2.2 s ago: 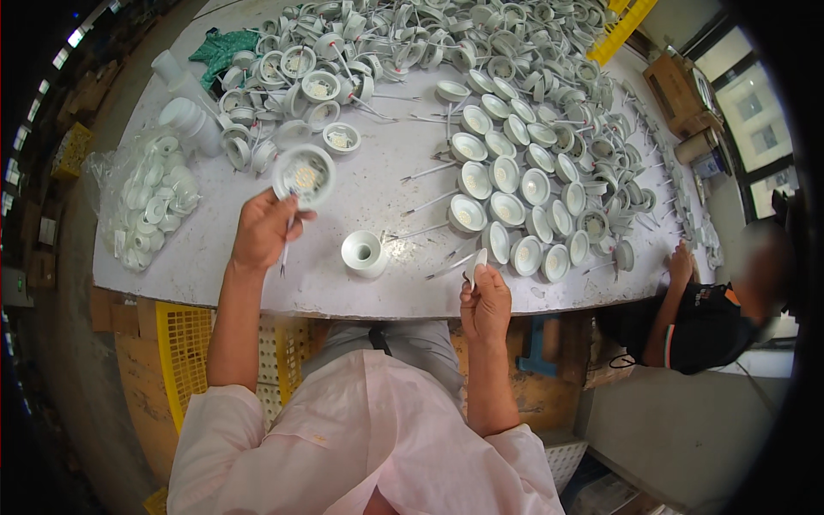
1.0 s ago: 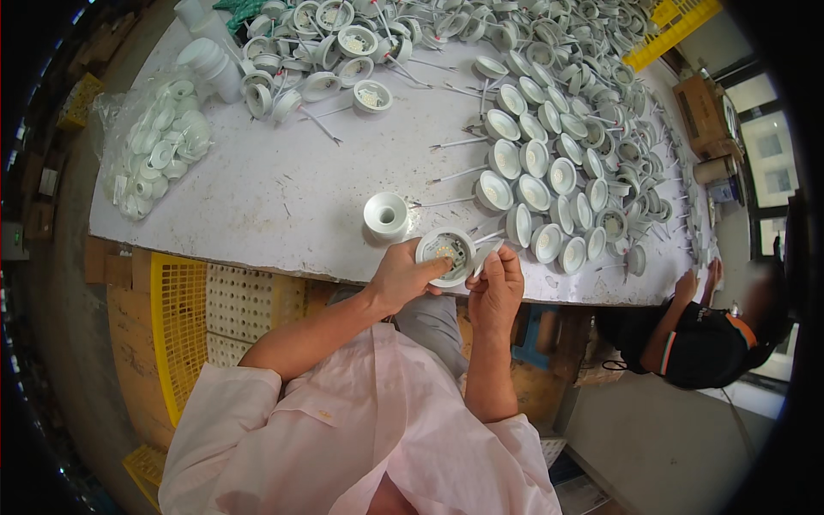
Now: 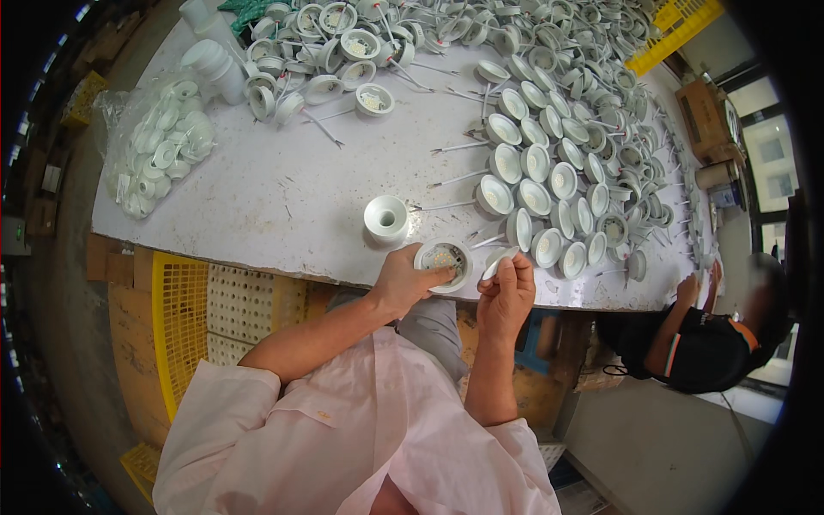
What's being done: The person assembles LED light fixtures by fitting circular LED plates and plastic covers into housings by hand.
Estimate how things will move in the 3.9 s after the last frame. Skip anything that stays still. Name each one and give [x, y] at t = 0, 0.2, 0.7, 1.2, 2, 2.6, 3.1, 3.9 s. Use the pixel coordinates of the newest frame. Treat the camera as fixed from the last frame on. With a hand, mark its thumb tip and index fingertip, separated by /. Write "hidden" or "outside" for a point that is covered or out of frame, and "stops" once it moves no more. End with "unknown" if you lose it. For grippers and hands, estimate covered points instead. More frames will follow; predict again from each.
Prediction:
white LED housing with wire: [443, 267] [442, 257] [444, 261] [440, 256] [441, 258] [444, 257] [447, 256] [470, 98]
white plastic reflector cover: [498, 264] [481, 263] [447, 263] [441, 260] [441, 258] [444, 257] [447, 256] [471, 97]
left hand: [452, 271]/[447, 257] [448, 264]/[448, 258] [436, 275]/[441, 263] [431, 269]/[434, 259] [430, 268]/[430, 254] [431, 269]/[436, 257] [433, 268]/[433, 264] [463, 96]/[453, 112]
right hand: [505, 260]/[506, 255] [491, 261]/[497, 249] [462, 260]/[464, 245] [458, 255]/[465, 237] [455, 254]/[462, 247] [458, 255]/[465, 244] [464, 257]/[470, 248] [480, 275]/[482, 264]

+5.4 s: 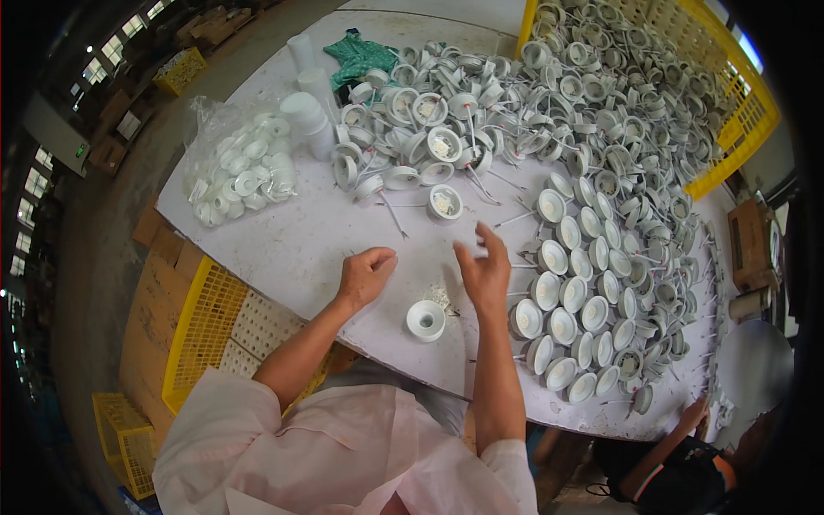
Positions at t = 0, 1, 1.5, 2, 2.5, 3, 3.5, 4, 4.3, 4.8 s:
white LED housing with wire: [444, 203] [441, 265] [396, 273] [381, 275] [379, 277] [384, 286] [401, 296] [403, 305] [408, 309] [410, 312]
white plastic reflector cover: [426, 319] [426, 319] [426, 319] [426, 318] [425, 321] [433, 332] [405, 319] [396, 309] [402, 313] [405, 315]
left hand: [392, 263]/[391, 257] [418, 277]/[431, 270] [379, 282]/[392, 281] [377, 282]/[385, 278] [378, 283]/[383, 280] [390, 293]/[390, 283] [375, 283]/[392, 296] [390, 311]/[401, 305] [390, 315]/[400, 302] [392, 322]/[402, 306]
right hand: [458, 248]/[479, 227] [436, 297]/[467, 245] [446, 313]/[454, 308] [421, 331]/[443, 297] [422, 334]/[440, 301] [429, 343]/[450, 313] [401, 330]/[419, 297] [403, 325]/[424, 286] [418, 312]/[422, 296] [420, 311]/[427, 304]

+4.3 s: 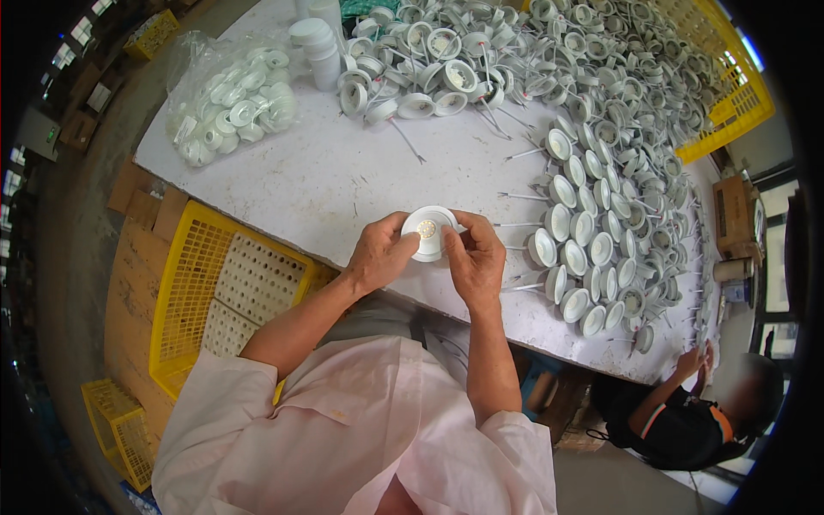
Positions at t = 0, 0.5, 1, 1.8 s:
white LED housing with wire: [430, 233] [433, 236] [451, 209] [535, 164]
white plastic reflector cover: [430, 233] [433, 236] [453, 209] [538, 163]
left hand: [412, 239]/[419, 227] [415, 247]/[422, 231] [435, 216]/[436, 208] [531, 158]/[517, 161]
right hand: [444, 234]/[447, 218] [444, 234]/[452, 227] [469, 219]/[478, 209] [524, 312]/[535, 299]

